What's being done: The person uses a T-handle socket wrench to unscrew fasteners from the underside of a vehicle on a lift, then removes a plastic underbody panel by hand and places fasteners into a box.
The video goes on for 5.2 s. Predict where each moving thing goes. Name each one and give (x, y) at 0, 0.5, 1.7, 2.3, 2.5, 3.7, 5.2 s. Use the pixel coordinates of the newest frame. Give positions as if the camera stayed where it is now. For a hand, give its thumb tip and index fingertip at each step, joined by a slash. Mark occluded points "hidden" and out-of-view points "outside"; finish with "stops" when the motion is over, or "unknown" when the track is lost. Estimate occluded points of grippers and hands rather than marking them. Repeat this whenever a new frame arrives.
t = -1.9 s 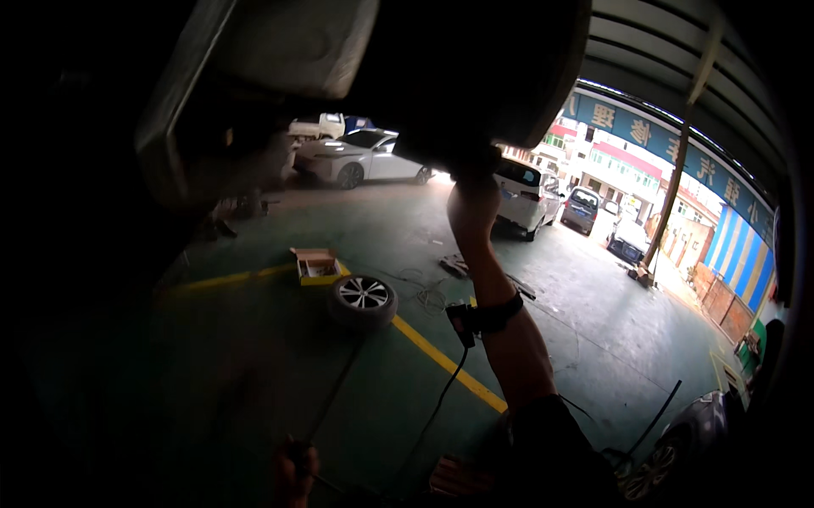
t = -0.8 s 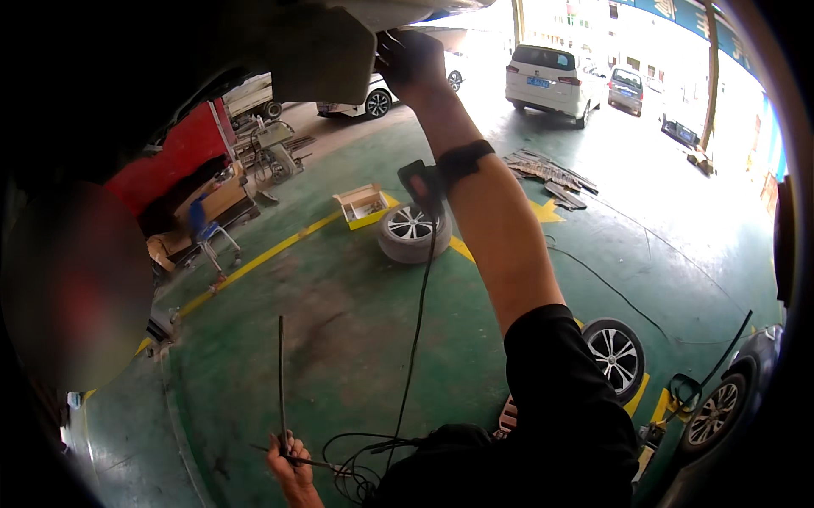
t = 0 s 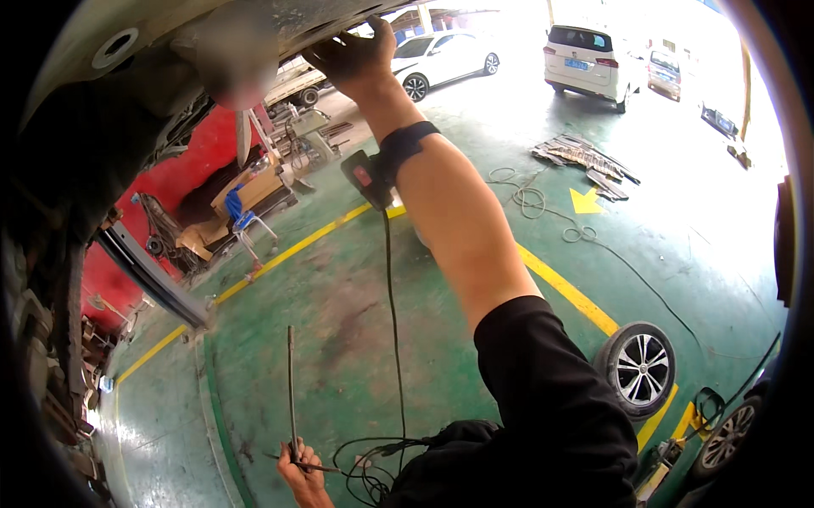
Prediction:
T-handle socket wrench: (293, 404) (287, 422) (321, 398) (323, 395) (322, 392) (324, 382) (322, 394)
dusty plastic underbody panel: (261, 44) (310, 63) (360, 62) (319, 153) (331, 90) (295, 111) (398, 199)
left hand: (278, 440)/(296, 438) (276, 458)/(292, 455) (298, 430)/(314, 431) (299, 427)/(314, 426) (300, 424)/(314, 426) (301, 413)/(309, 411) (301, 425)/(308, 430)
right hand: (371, 17)/(325, 21) (362, 88)/(331, 85) (435, 100)/(459, 91) (347, 215)/(363, 196) (415, 161)/(427, 121) outside outside

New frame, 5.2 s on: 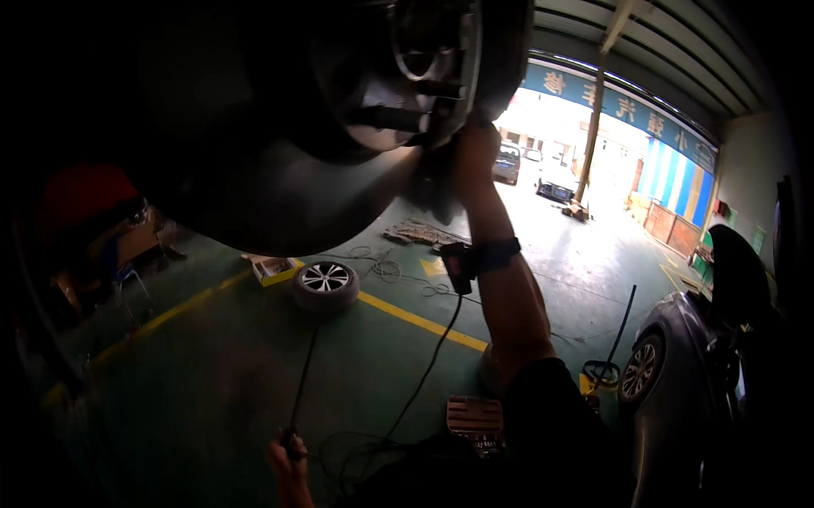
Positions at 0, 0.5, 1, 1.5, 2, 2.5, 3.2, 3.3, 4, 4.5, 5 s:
T-handle socket wrench: (301, 387) (309, 393) (320, 409) (358, 376) (365, 363) (347, 395) (337, 390) (330, 385) (328, 389) (315, 387) (347, 392)
dusty plastic underbody panel: (430, 178) (423, 125) (420, 124) (433, 113) (427, 117) (437, 139) (413, 153) (403, 147) (397, 138) (392, 135) (404, 146)
left hand: (286, 431)/(295, 435) (295, 435)/(312, 433) (317, 452)/(333, 449) (350, 424)/(358, 423) (355, 403)/(364, 403) (342, 434)/(347, 438) (331, 427)/(337, 425) (325, 424)/(330, 421) (322, 417)/(332, 417) (311, 411)/(320, 411) (334, 388)/(342, 385)
right hand: (466, 108)/(465, 123) (467, 95)/(464, 93) (469, 116)/(467, 101) (487, 117)/(487, 102) (478, 120)/(479, 103) (466, 133)/(467, 124) (444, 136)/(441, 127) (440, 133)/(435, 127) (419, 171)/(422, 159) (415, 207)/(416, 182) (424, 200)/(423, 168)

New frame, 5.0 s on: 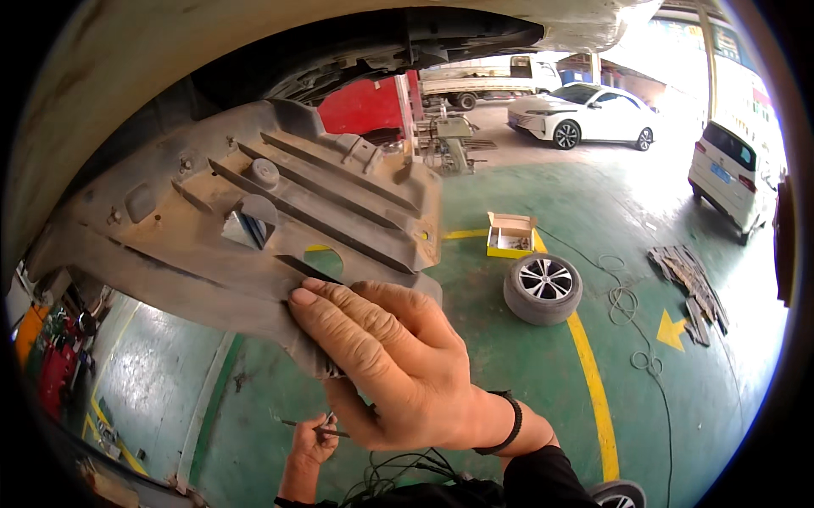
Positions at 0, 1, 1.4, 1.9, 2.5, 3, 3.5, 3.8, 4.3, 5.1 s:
T-handle socket wrench: (326, 422) (351, 411) (353, 429) (350, 443) (348, 437) (352, 423) (353, 421) (353, 421) (344, 426) (344, 438)
dusty plastic underbody panel: (261, 222) (280, 212) (327, 186) (271, 232) (256, 240) (275, 217) (292, 196) (281, 190) (267, 220) (267, 230)
left hand: (319, 409)/(331, 415) (339, 430)/(350, 433) (341, 452)/(353, 454) (339, 465)/(351, 465) (346, 461)/(351, 460) (340, 441)/(346, 444) (342, 438)/(344, 442) (338, 439)/(346, 444) (326, 441)/(336, 446) (327, 450)/(334, 453)
right hand: (350, 363)/(311, 298) (437, 280)/(408, 227) (435, 206)/(429, 155) (390, 237)/(382, 204) (399, 241)/(388, 222) (399, 240)/(393, 223) (399, 239)/(403, 231) (390, 247)/(400, 229) (372, 251)/(387, 223) (364, 260)/(360, 235)

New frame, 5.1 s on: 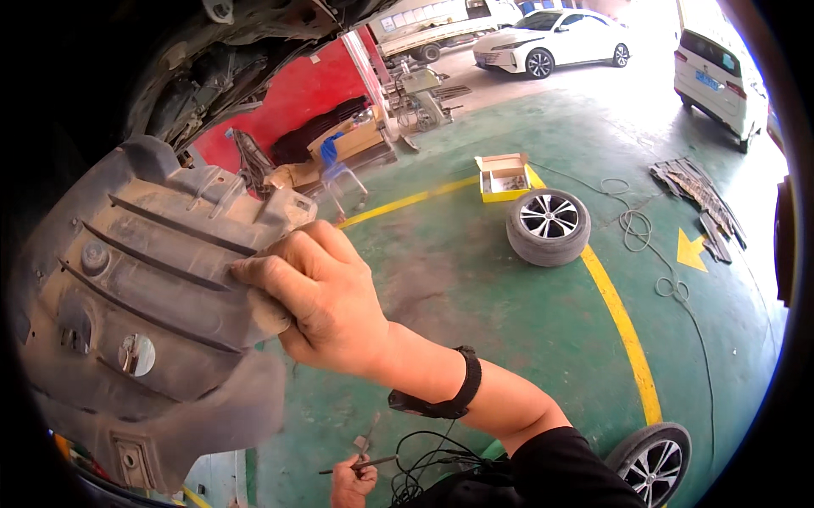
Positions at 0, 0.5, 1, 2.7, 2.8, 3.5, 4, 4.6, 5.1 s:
T-handle socket wrench: (368, 439) (372, 448) (378, 463) (390, 442) (390, 438) (384, 432) (377, 436) (369, 443) (367, 435)
dusty plastic underbody panel: (140, 305) (152, 294) (150, 284) (134, 321) (135, 316) (143, 313) (171, 275) (175, 197) (183, 217)
left hand: (354, 455)/(362, 457) (359, 464)/(367, 465) (381, 473)/(382, 478) (377, 455)/(386, 456) (378, 456)/(387, 456) (372, 446)/(379, 448) (382, 452)/(379, 457) (378, 453)/(373, 458) (364, 441)/(365, 452)
right hand: (273, 294)/(247, 271) (262, 319)/(246, 282) (263, 328)/(231, 284) (296, 300)/(251, 266) (294, 301)/(249, 265) (297, 283)/(263, 254) (310, 271)/(297, 241) (327, 260)/(317, 248) (326, 254)/(317, 243)

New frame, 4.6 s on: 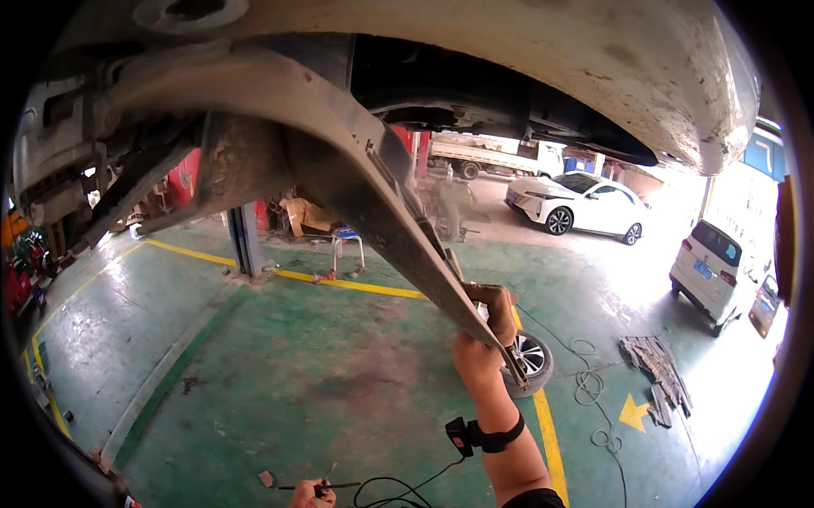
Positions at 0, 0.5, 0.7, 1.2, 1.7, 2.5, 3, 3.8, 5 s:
T-handle socket wrench: (327, 478) (322, 470) (323, 476) (314, 479) (292, 432) (226, 368) (296, 342) (310, 394) (310, 388)
dusty plastic underbody panel: (356, 184) (350, 204) (347, 199) (367, 169) (383, 147) (491, 165) (520, 196) (572, 211) (546, 210)
left hand: (333, 489)/(325, 492) (316, 475)/(313, 486) (325, 485)/(315, 492) (306, 477)/(313, 482) (318, 492)/(334, 492) (216, 480)/(235, 472) (235, 445)/(251, 449) (239, 447)/(241, 454) (227, 430)/(242, 440)
right hand: (467, 302)/(465, 292) (465, 298)/(467, 288) (470, 299)/(473, 286) (520, 251)/(527, 234) (580, 237)/(599, 191) (545, 226)/(577, 160) (562, 206)/(560, 189) (612, 247)/(616, 214) (476, 209)/(542, 156)

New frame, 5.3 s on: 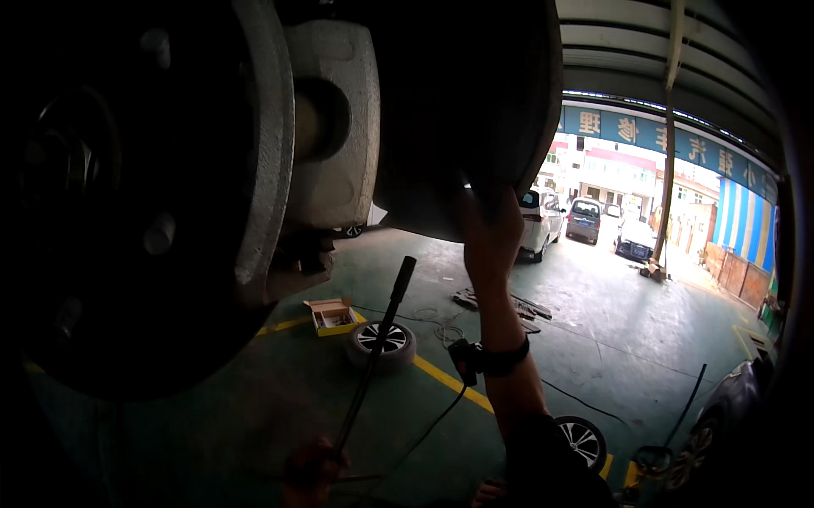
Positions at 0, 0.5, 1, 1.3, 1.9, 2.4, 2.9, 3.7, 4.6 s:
T-handle socket wrench: (370, 368) (359, 386) (344, 402) (350, 401) (385, 388) (385, 371) (416, 342) (365, 307) (327, 261)
dusty plastic underbody panel: (430, 210) (442, 197) (423, 186) (423, 184) (415, 180) (366, 144) (366, 144) (366, 144) hidden
left hand: (334, 462)/(342, 451) (318, 475)/(326, 463) (317, 463)/(330, 458) (326, 458)/(339, 467) (361, 437)/(369, 449) (381, 408)/(385, 418) (427, 364)/(429, 371) (371, 302)/(376, 310) (335, 254)/(337, 259)
right hand: (467, 191)/(476, 187) (495, 145)/(500, 168) (478, 187)/(492, 173) (480, 216)/(496, 189) (488, 238)/(507, 192) (400, 387)/(398, 383) (433, 382)/(428, 364) (395, 318)/(389, 318) (350, 277)/(345, 280)

